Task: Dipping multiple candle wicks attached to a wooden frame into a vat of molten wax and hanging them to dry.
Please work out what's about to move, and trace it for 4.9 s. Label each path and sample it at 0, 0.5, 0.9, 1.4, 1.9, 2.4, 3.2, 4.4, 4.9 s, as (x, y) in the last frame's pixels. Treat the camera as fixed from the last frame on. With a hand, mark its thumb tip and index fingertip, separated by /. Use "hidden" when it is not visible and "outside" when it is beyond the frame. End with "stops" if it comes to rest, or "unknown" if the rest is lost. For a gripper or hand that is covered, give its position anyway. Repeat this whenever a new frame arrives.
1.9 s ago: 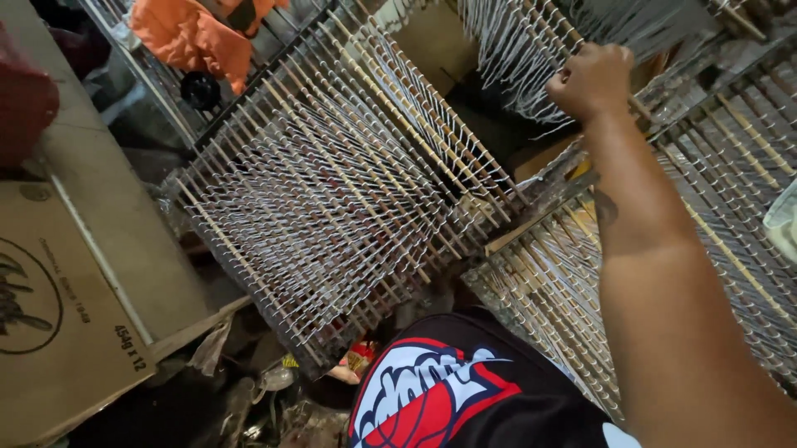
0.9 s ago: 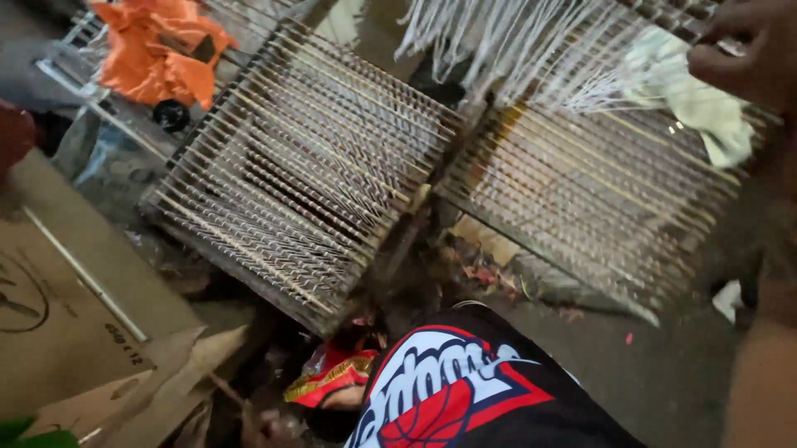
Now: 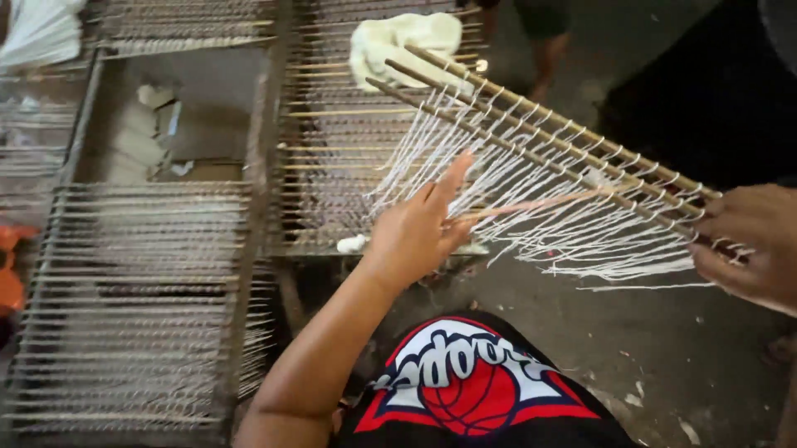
bunch of three wooden rods with white wicks: (567, 156) (634, 177) (643, 184) (643, 185) (650, 197) (653, 229) (688, 232) outside outside
thin wooden stick with white wax knob: (486, 214) (585, 200) (608, 215) (627, 225) (493, 82) (518, 81) (590, 88) (788, 150) outside
left hand: (467, 220)/(464, 153) (574, 210)/(581, 146) (588, 228)/(613, 163) (615, 236)/(632, 174) (527, 88)/(528, 93) (555, 89)/(558, 101) (628, 90)/(630, 104) (774, 141)/(784, 150) outside
right hand: (688, 245)/(693, 231) (756, 277)/(761, 267) (763, 288)/(769, 281) (759, 296)/(763, 287) (732, 317)/(737, 313) (699, 357)/(707, 349) (734, 366)/(740, 361) outside outside

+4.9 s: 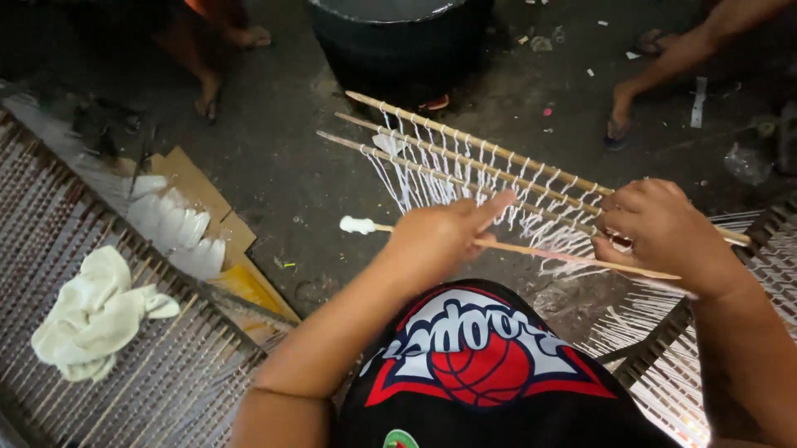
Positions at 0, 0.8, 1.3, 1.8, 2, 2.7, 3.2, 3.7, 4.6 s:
bunch of three wooden rods with white wicks: (492, 172) (432, 51) outside outside outside outside outside outside outside
thin wooden stick with white wax knob: (504, 248) (447, 124) (489, 50) (475, 27) (428, 9) (438, 26) (455, 20) (391, 66) (397, 62)
left hand: (475, 235)/(507, 197) (436, 133)/(459, 72) (472, 62)/outside (468, 24)/outside (427, 13)/outside (438, 25)/(406, 9) (461, 9)/(425, 30) (392, 53)/(375, 60) (394, 42)/(377, 48)
right hand: (600, 240)/(607, 235) (532, 119)/(536, 113) outside outside outside outside outside outside outside

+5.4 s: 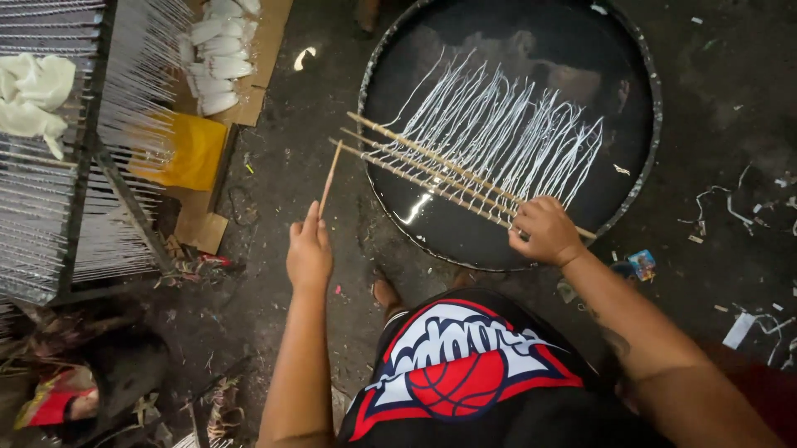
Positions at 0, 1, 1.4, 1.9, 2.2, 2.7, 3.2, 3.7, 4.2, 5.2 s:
bunch of three wooden rods with white wicks: (448, 177) (440, 189) (454, 167) (485, 116) (477, 109) (466, 123) (462, 131) (464, 140) (463, 144) (464, 153)
thin wooden stick with white wax knob: (320, 214) (302, 237) (301, 234) (301, 235) (306, 234) (316, 230) (335, 223) (350, 217) stops
left hand: (322, 225)/(316, 206) (306, 246)/(297, 227) (306, 246)/(296, 227) (303, 246)/(295, 229) (309, 245)/(299, 227) (322, 244)/(314, 223) (337, 237)/(330, 216) (350, 232)/(345, 210) stops
right hand: (508, 230)/(519, 228) (511, 241)/(526, 238) (530, 223)/(544, 219) (580, 187)/(583, 182) (577, 180)/(580, 176) (546, 183)/(557, 181) (535, 191)/(544, 187) (529, 196)/(539, 194) (524, 201)/(536, 198) (521, 204)/(531, 201)

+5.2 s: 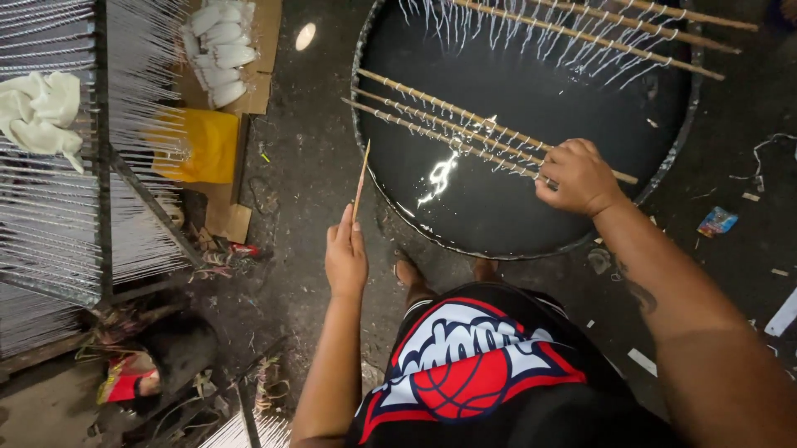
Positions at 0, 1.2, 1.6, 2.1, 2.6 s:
bunch of three wooden rods with white wicks: (471, 131) (473, 132) (475, 134) (475, 133) (484, 113)
thin wooden stick with white wax knob: (355, 214) (355, 218) (355, 217) (354, 217) (343, 202)
left hand: (355, 228)/(349, 207) (357, 233)/(351, 211) (356, 231)/(350, 210) (355, 231)/(349, 210) (342, 228)/(334, 200)
right hand: (536, 181)/(547, 178) (537, 180)/(547, 180) (536, 182)/(546, 180) (537, 182)/(547, 182) (562, 171)/(575, 165)

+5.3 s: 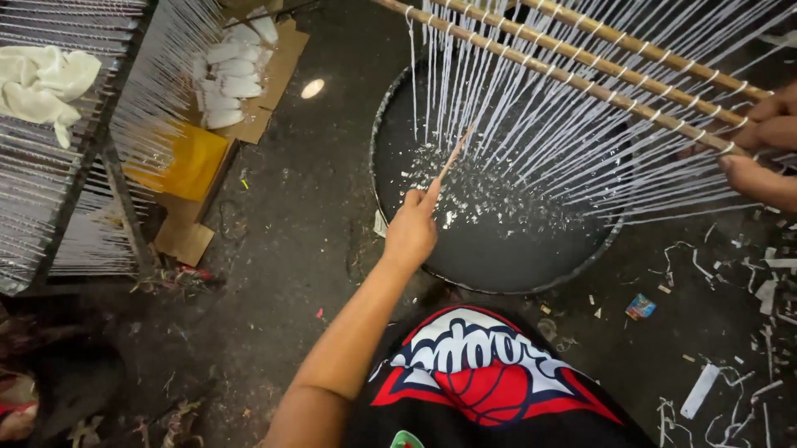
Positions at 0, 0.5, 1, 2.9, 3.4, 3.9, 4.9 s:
bunch of three wooden rods with white wicks: (598, 65) (602, 55) (589, 67) hidden hidden hidden (581, 66)
thin wooden stick with white wax knob: (431, 193) (423, 225) (473, 180) (438, 220) (435, 217) (452, 224) (450, 218)
left hand: (423, 221)/(436, 181) (412, 255)/(427, 218) (453, 233)/(472, 181) (421, 270)/(436, 221) (426, 252)/(437, 212) (429, 267)/(449, 224) (436, 247)/(455, 210)

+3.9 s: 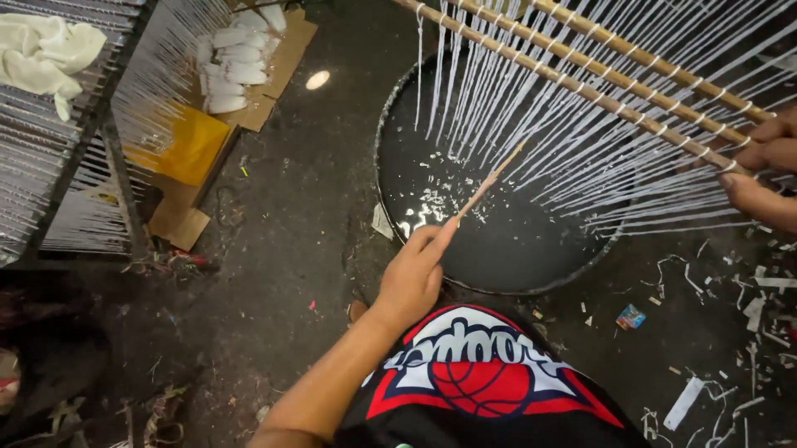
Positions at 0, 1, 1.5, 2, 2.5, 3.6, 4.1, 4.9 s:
bunch of three wooden rods with white wicks: hidden (593, 73) (589, 78) (553, 78) (541, 70) (529, 70) (526, 54) (480, 29)
thin wooden stick with white wax knob: (456, 220) (452, 216) (459, 242) (492, 206) (457, 228) (507, 220) (473, 229) (500, 221)
left hand: (429, 262)/(453, 220) (436, 243)/(457, 209) (429, 278)/(456, 240) (461, 258)/(490, 207) (441, 261)/(457, 224) (475, 262)/(507, 218) (455, 259)/(472, 227) (469, 264)/(496, 220)

